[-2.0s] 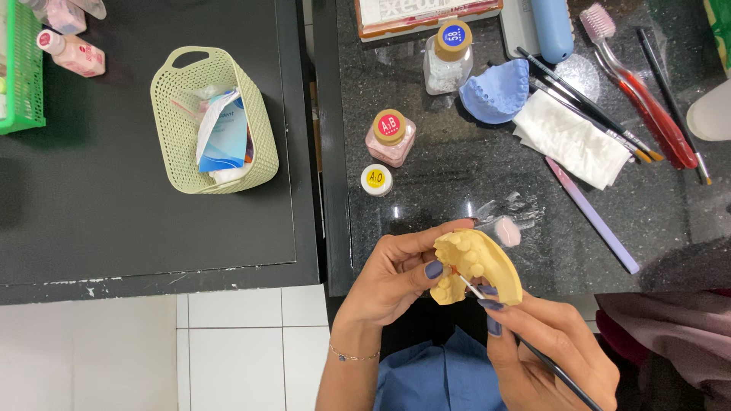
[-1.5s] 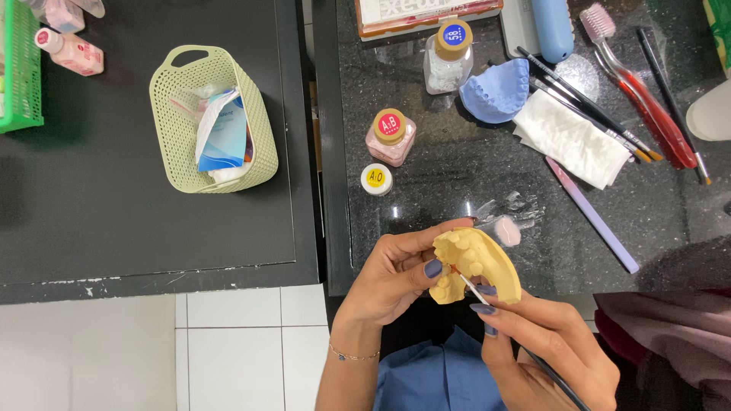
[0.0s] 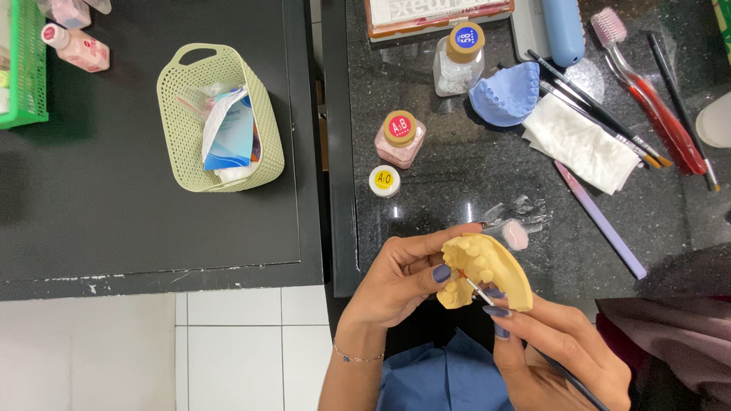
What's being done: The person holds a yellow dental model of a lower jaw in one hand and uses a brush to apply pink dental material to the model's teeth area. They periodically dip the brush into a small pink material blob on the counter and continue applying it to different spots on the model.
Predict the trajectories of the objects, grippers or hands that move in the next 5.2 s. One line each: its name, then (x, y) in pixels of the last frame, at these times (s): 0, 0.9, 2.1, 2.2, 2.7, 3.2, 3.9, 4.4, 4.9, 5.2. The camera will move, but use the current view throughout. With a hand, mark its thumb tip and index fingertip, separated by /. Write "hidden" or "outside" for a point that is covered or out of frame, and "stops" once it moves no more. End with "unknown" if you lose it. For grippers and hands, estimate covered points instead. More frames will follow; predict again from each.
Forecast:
yellow dental jaw model: (487, 263) (485, 264) (486, 265) (487, 265) (487, 264) (486, 264) (486, 267) (487, 267) (477, 272) (472, 270)
thin black-handled brush: (536, 349) (520, 356) (518, 358) (519, 358) (523, 357) (523, 357) (524, 360) (523, 359) (691, 296) (648, 220)
left hand: (447, 275)/(473, 229) (448, 278)/(473, 231) (449, 278)/(477, 234) (451, 276)/(477, 231) (450, 277)/(476, 230) (449, 278)/(476, 232) (451, 281)/(477, 234) (450, 279)/(478, 234) (439, 271)/(473, 248) (433, 268)/(466, 245)
right hand: (499, 322)/(507, 309) (486, 333)/(495, 326) (487, 343)/(494, 338) (491, 337)/(492, 333) (493, 331)/(491, 328) (492, 334)/(489, 328) (491, 337)/(493, 332) (485, 338)/(491, 331) (670, 291)/(674, 274) (623, 213)/(604, 220)

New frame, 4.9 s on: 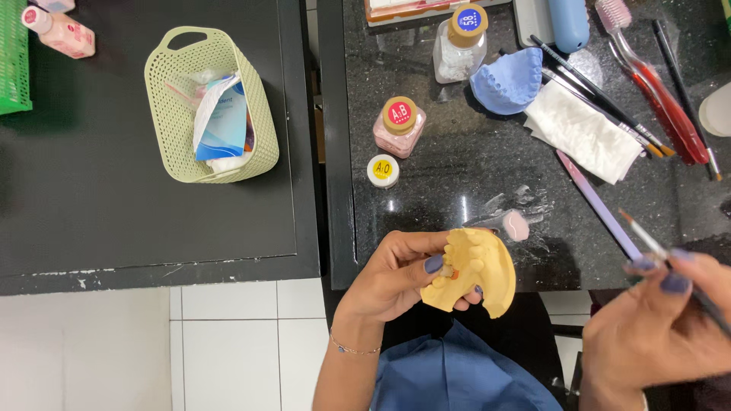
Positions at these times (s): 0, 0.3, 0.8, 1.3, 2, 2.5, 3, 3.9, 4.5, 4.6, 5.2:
yellow dental jaw model: (475, 264) (470, 262) (463, 261) (468, 251) (486, 267) (489, 272) (488, 273) (489, 277) stops
thin black-handled brush: (689, 287) (646, 211) (639, 212) (646, 214) (599, 317) (597, 328) (595, 335) (595, 344) stops
left hand: (438, 263)/(472, 240) (431, 260)/(464, 236) (426, 262)/(462, 234) (444, 263)/(463, 220) (457, 287)/(462, 229) (459, 290)/(465, 232) (459, 294)/(464, 235) (457, 297)/(464, 238) stops
right hand: (668, 281)/(672, 264) (622, 204)/(602, 211) (577, 205)/(564, 218) (616, 220)/(590, 232) (533, 302)/(542, 288) (525, 308)/(538, 289) (525, 319)/(538, 298) (523, 321)/(533, 306) (524, 320)/(534, 303) (524, 319)/(534, 302) (529, 324)/(540, 308)

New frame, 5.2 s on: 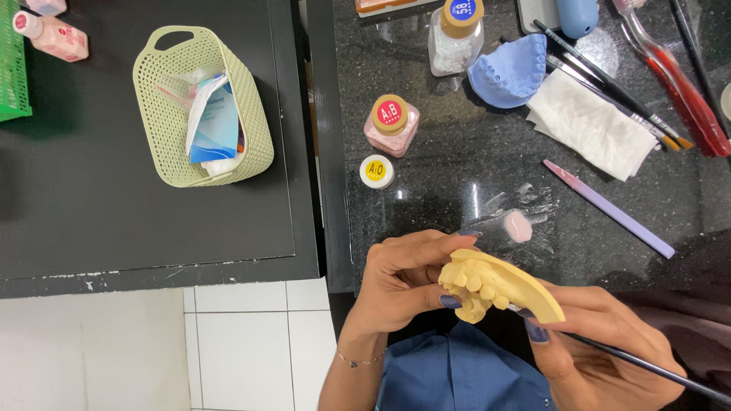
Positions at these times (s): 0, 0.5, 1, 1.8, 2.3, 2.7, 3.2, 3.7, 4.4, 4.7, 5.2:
yellow dental jaw model: (495, 281) (493, 280) (486, 268) (488, 275) (488, 276) (491, 276) (494, 277) (474, 247) (479, 238) (488, 248) (495, 261)
thin black-handled brush: (605, 348) (605, 347) (565, 358) (552, 363) (552, 363) (554, 361) (565, 361) (643, 224) (643, 221) (628, 332) (590, 334)
left hand: (460, 299)/(467, 240) (457, 297)/(461, 226) (447, 283)/(465, 231) (449, 288)/(464, 235) (449, 289)/(464, 235) (453, 289)/(465, 234) (454, 290)/(466, 236) (423, 260)/(454, 210) (439, 252)/(466, 206) (452, 265)/(461, 204) (459, 270)/(473, 219)
right hand: (533, 325)/(544, 308) (546, 328)/(562, 316) (547, 344)/(567, 333) (528, 350)/(539, 327) (528, 347)/(541, 326) (531, 349)/(543, 327) (559, 349)/(585, 333) (607, 212)/(587, 227) (616, 221)/(592, 238) (591, 340)/(580, 333) (539, 307)/(557, 299)

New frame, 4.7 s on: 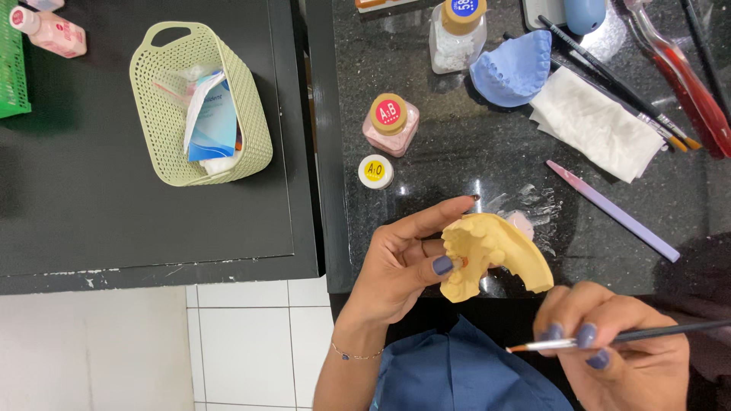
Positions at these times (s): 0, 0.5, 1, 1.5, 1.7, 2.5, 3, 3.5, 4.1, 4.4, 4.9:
yellow dental jaw model: (489, 249) (496, 262) (497, 262) (496, 261) (496, 261) (501, 264) (503, 265) (500, 265) stops
thin black-handled brush: (630, 336) (592, 337) (584, 341) (578, 347) (576, 346) (574, 347) (576, 351) (573, 350) stops
left hand: (452, 266)/(462, 204) (459, 271)/(474, 219) stops
right hand: (593, 343)/(582, 336) (540, 309)/(558, 301) (528, 308)/(549, 297) (523, 315)/(542, 308) (522, 312)/(537, 304) (521, 318)/(543, 306) (521, 320)/(541, 309) (519, 324)/(541, 312) (518, 315)/(538, 309) (519, 318)/(537, 307) (516, 321)/(535, 313)

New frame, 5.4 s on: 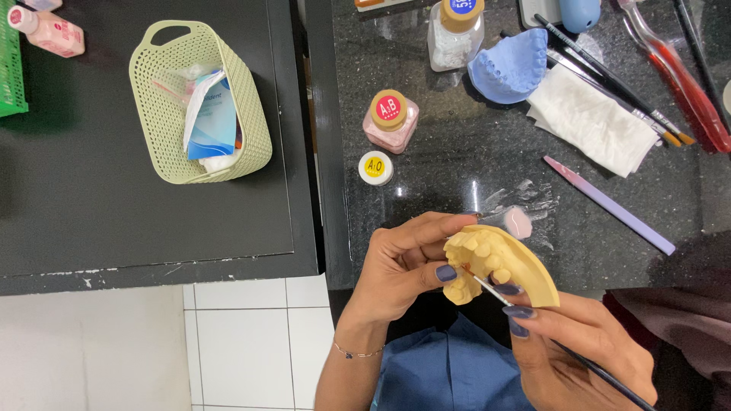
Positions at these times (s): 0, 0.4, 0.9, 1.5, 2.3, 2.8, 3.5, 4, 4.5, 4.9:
yellow dental jaw model: (495, 257) (482, 251) (463, 229) (476, 235) (480, 240) (478, 240) (478, 240) (480, 241) (480, 236) (484, 236)
thin black-handled brush: (567, 349) (565, 347) (573, 342) (558, 334) (550, 341) (551, 338) (563, 336) (563, 337) (579, 345) (582, 340)
left hand: (455, 271)/(467, 220) (449, 265)/(460, 214) (434, 246)/(449, 195) (442, 250)/(452, 201) (442, 254)/(450, 206) (441, 255)/(451, 205) (443, 253)/(451, 205) (444, 254)/(452, 206) stops
right hand: (513, 317)/(529, 309) (509, 311)/(522, 305) (529, 314)/(516, 291) (520, 302)/(519, 285) (510, 308)/(512, 291) (514, 311)/(516, 290) (518, 296)/(517, 280) (518, 298)/(520, 281) (544, 312)/(547, 298) (525, 304)/(527, 290)

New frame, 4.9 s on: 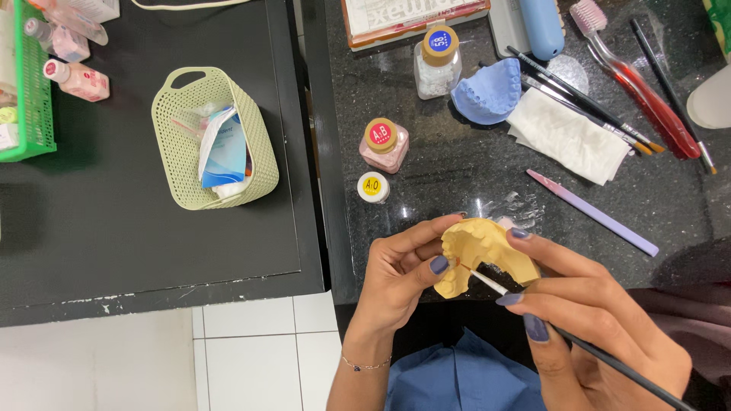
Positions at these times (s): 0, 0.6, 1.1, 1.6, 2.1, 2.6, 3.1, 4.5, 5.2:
yellow dental jaw model: (482, 248) (485, 248) (486, 247) (486, 246) (484, 248) (482, 247) (481, 248) (479, 245) (442, 222)
thin black-handled brush: (577, 340) (563, 345) (563, 342) (563, 340) (563, 342) (561, 345) (561, 344) (560, 341) (691, 268)
left hand: (448, 263)/(455, 219) (448, 263)/(458, 219) (450, 261)/(457, 217) (450, 261)/(457, 217) (449, 261)/(457, 219) (448, 262)/(456, 219) (447, 262)/(455, 219) (446, 260)/(453, 216) (418, 238)/(425, 195)
right hand: (521, 308)/(522, 295) (514, 307)/(507, 294) (515, 305)/(505, 291) (515, 302)/(505, 288) (517, 308)/(507, 294) (511, 310)/(505, 297) (514, 309)/(507, 294) (514, 305)/(505, 293) (668, 269)/(646, 256)

